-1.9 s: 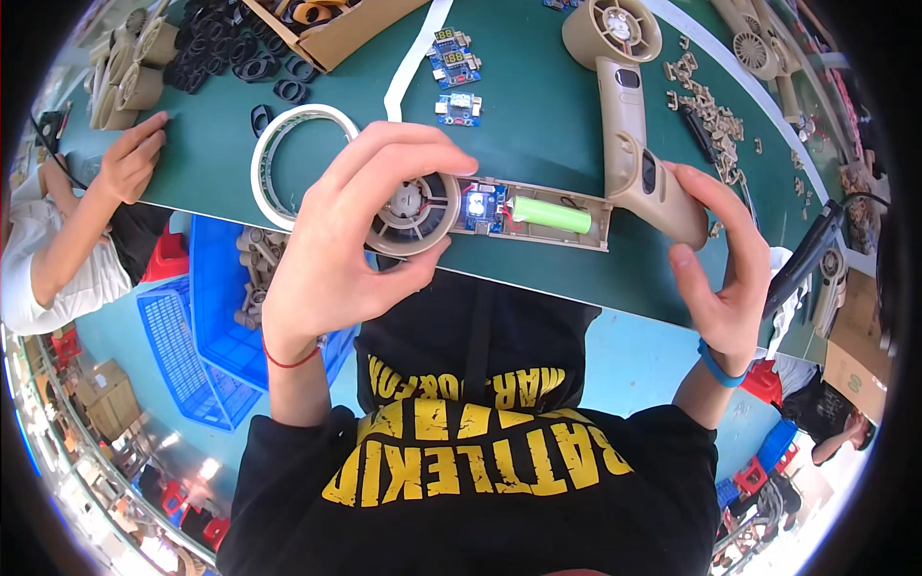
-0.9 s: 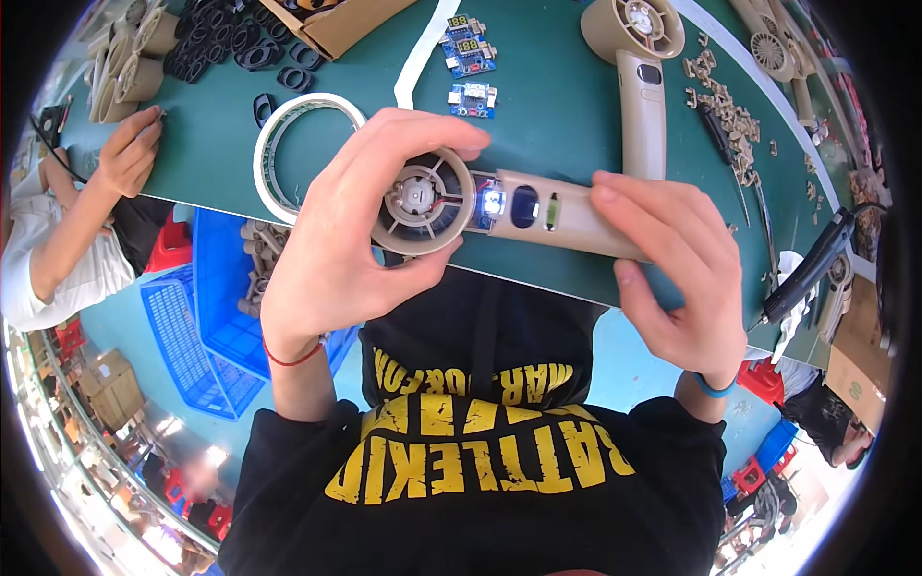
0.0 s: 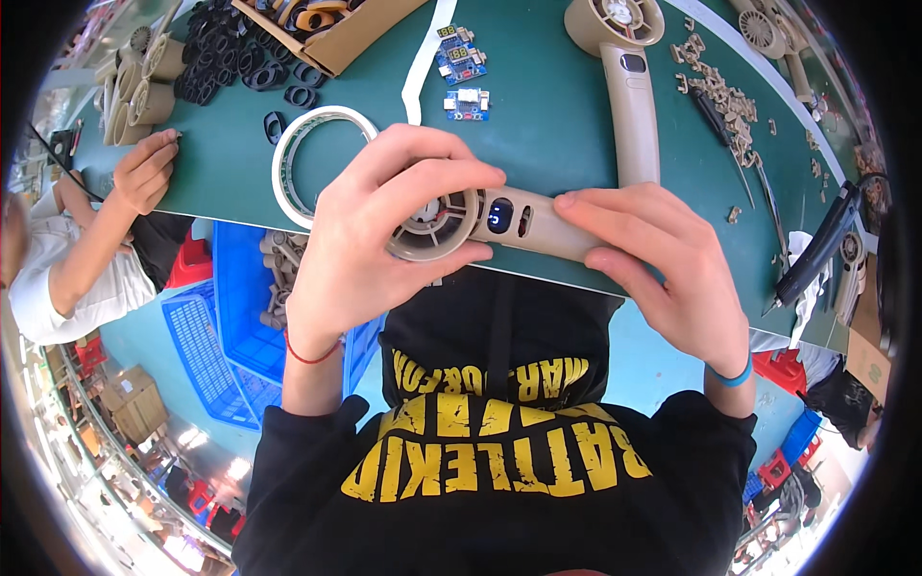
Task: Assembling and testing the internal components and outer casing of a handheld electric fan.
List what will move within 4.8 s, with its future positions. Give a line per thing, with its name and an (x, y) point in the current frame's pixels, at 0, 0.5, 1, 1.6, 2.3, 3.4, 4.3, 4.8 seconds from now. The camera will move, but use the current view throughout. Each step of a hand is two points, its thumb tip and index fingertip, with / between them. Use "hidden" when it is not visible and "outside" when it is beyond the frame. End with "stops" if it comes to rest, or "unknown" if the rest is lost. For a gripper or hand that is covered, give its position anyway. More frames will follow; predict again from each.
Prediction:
beige handheld fan with lit display: (486, 215) (488, 213) (480, 242) (493, 248) (426, 260) (203, 265) (115, 219) (86, 205)
left hand: (474, 255)/(489, 182) (462, 245)/(490, 187) (463, 267)/(493, 208) (501, 286)/(485, 182) (451, 295)/(328, 183) (228, 287)/(140, 245) (122, 238)/(143, 205) (88, 219)/(99, 199)
right hand: (604, 262)/(575, 211) (587, 270)/(562, 217) (547, 302)/(538, 276) (529, 319)/(558, 275) (515, 347)/(515, 256) (293, 231)/(274, 302) (255, 315)/(244, 301) (358, 331)/(360, 337)

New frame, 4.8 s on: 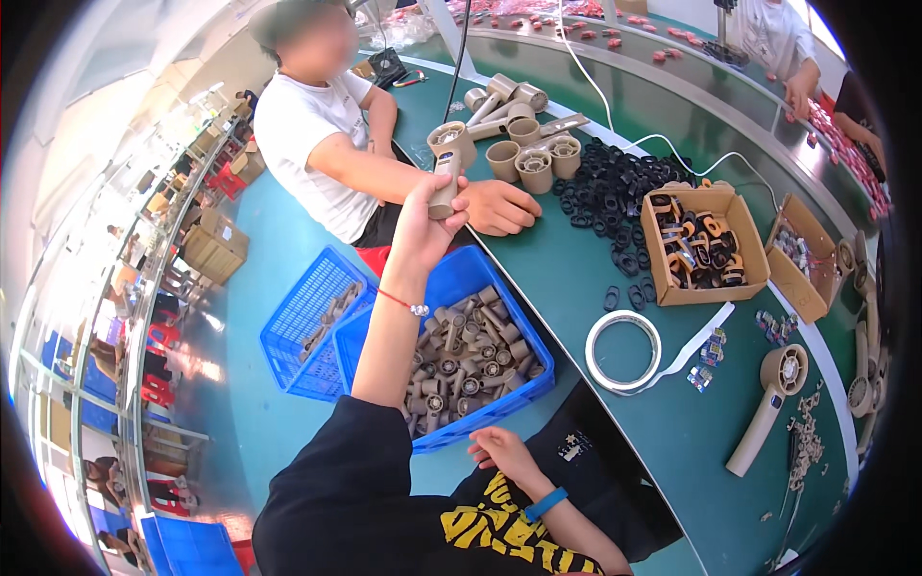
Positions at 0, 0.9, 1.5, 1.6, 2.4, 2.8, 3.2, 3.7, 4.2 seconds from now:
beige handheld fan with lit display: (448, 163) (447, 167) (459, 177) (460, 192) (548, 279) (706, 389) (704, 402) (702, 413) (702, 418)
small beige button cap: hidden (530, 244) (530, 244) (530, 244) (621, 346) (712, 451) (706, 457) (701, 468) (713, 480)
left hand: (443, 173)/(456, 173) (439, 174)/(460, 170) (454, 203)/(472, 195) (454, 228)/(474, 209) (563, 322)/(570, 285) (707, 445)/(716, 396) (698, 454)/(714, 405) (696, 458)/(711, 419) (688, 474)/(704, 425)
right hand: (477, 436)/(469, 440) (499, 425)/(488, 429) (496, 423)/(488, 426) (495, 400)/(490, 399) (624, 357)/(636, 344) (699, 463)/(714, 455) (693, 468)/(716, 446) (681, 477)/(704, 458) (697, 485)/(715, 472)

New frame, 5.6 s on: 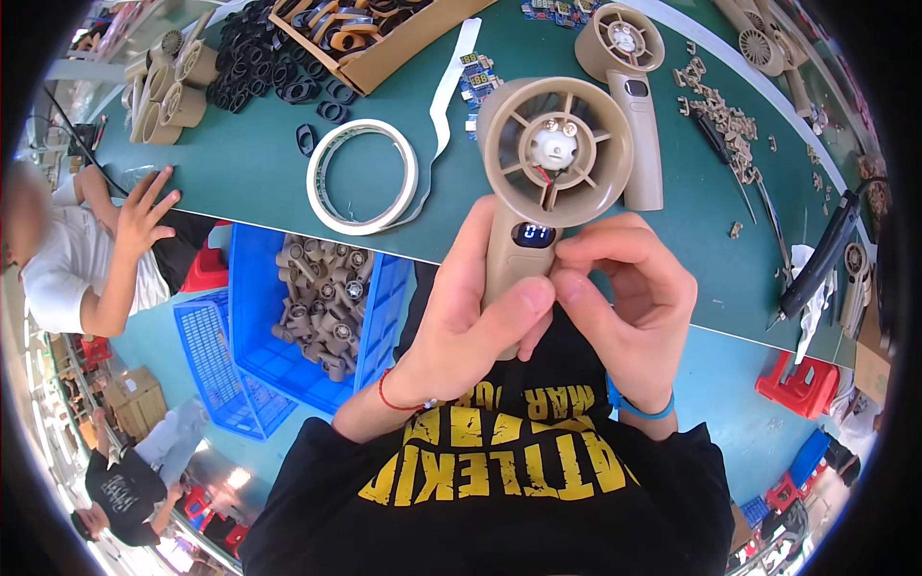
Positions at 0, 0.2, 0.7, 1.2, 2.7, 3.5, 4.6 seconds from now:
beige handheld fan with lit display: (537, 219) (540, 221) (526, 213) (506, 201) (537, 102) (476, 121) (501, 145)
left hand: (534, 266)/(544, 214) (548, 267)/(548, 214) (510, 245)/(544, 215) (485, 223)/(547, 195) (397, 30)/outside (483, 159)/(495, 83) (513, 187)/(492, 104)
right hand: (565, 287)/(567, 251) (561, 287)/(568, 253) (570, 284)/(566, 257) (574, 274)/(566, 248) (590, 186)/(623, 121) (497, 202)/(484, 162) (517, 232)/(488, 183)

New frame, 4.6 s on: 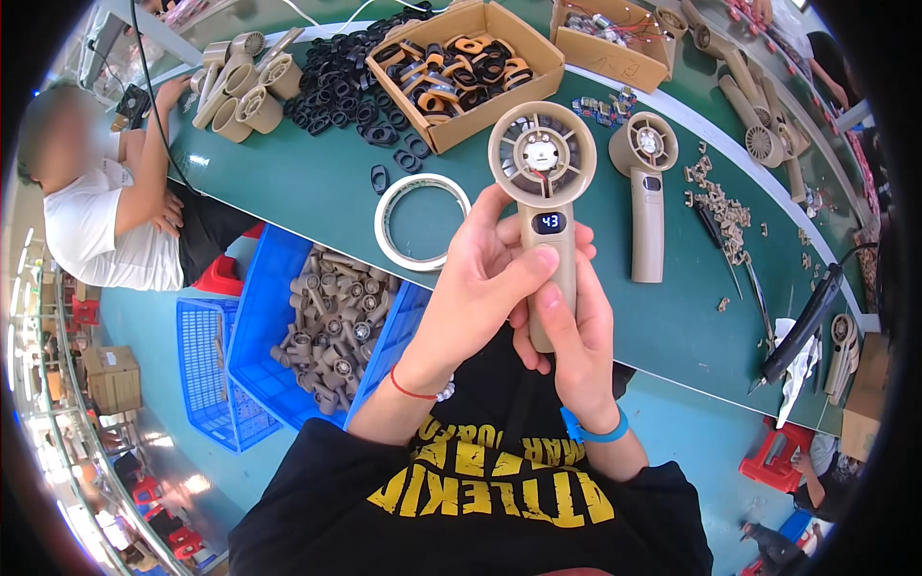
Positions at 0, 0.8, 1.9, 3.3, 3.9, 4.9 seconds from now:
beige handheld fan with lit display: (547, 216) (537, 220) (480, 231) (527, 257) (548, 260) (516, 246)
left hand: (555, 247)/(544, 183) (549, 250)/(538, 187) (365, 143)/(456, 87) (541, 295)/(502, 159) (544, 297)/(508, 165) (522, 276)/(516, 166)
right hand: (551, 282)/(530, 244) (545, 291)/(530, 246) (518, 296)/(515, 249) (584, 254)/(493, 278) (588, 260)/(497, 287) (581, 257)/(490, 273)

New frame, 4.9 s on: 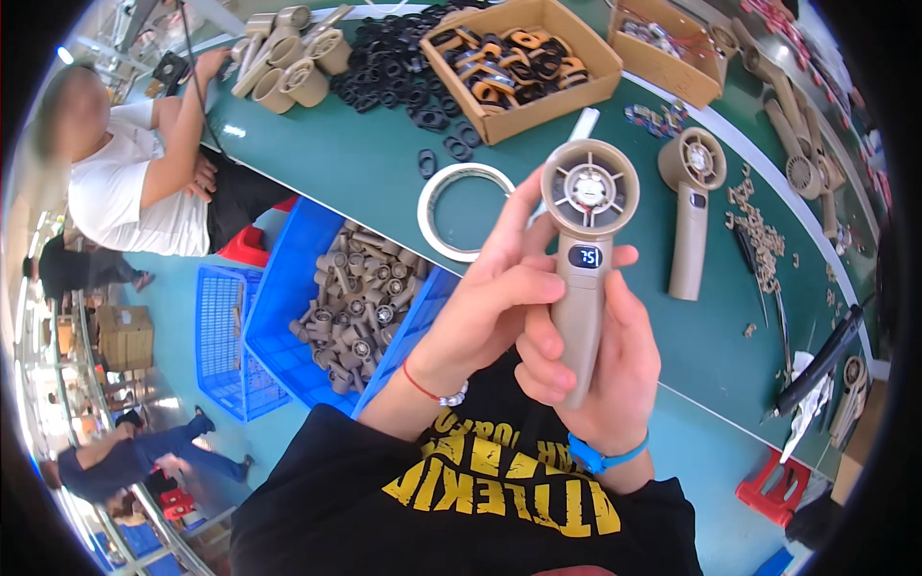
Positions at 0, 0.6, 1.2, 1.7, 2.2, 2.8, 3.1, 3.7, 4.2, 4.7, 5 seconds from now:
beige handheld fan with lit display: (585, 252) (506, 272) (428, 260) (281, 147) (301, 160) (136, 87) stops
left hand: (566, 280)/(565, 166) (557, 282)/(551, 161) (465, 289)/(429, 144) (262, 146)/(266, 132) (263, 155)/(278, 135) (213, 174)/(241, 125) (216, 525)/(277, 529) (192, 558)/(202, 528) (505, 430)/(461, 417) (637, 301)/(618, 316) (627, 309)/(617, 323)
right hand: (623, 266)/(532, 273) (609, 264)/(551, 277) (529, 311)/(466, 312) (553, 304)/(536, 287) (540, 305)/(530, 289) (542, 310)/(533, 294) (544, 310)/(534, 295) (542, 302)/(533, 292) (523, 322)/(516, 303) (691, 244)/(713, 219) (686, 233)/(695, 208)

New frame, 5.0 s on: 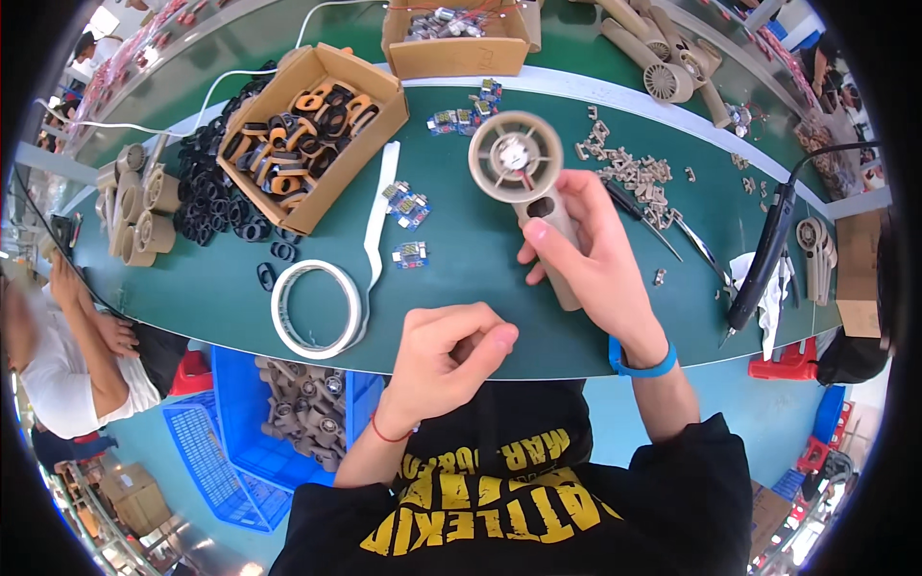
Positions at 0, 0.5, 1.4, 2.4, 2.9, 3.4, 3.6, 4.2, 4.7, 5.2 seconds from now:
beige handheld fan with dark display: (539, 209) (536, 253) (528, 244) (522, 254) stops
handful of small beige button caps: hidden hidden hidden (642, 171) (610, 155) (621, 145) (632, 143) (642, 84) (249, 235) (115, 255)
left hand: (503, 331)/(499, 347) (511, 333)/(505, 346) (159, 301)/(140, 300) (497, 348)/(513, 342) (510, 349)/(519, 336) (510, 339)/(516, 331) (507, 345)/(514, 338) (405, 127)/(498, 125) (238, 181)/(258, 152) (103, 253)/(99, 240)
right hand: (536, 229)/(544, 191) (537, 278)/(548, 225) (546, 260)/(552, 220) (650, 165)/(637, 137) (636, 161)/(621, 137) (646, 153)/(636, 134) (653, 151)/(645, 132) (630, 114)/(615, 85) (254, 244)/(212, 240) (453, 408)/(415, 404)

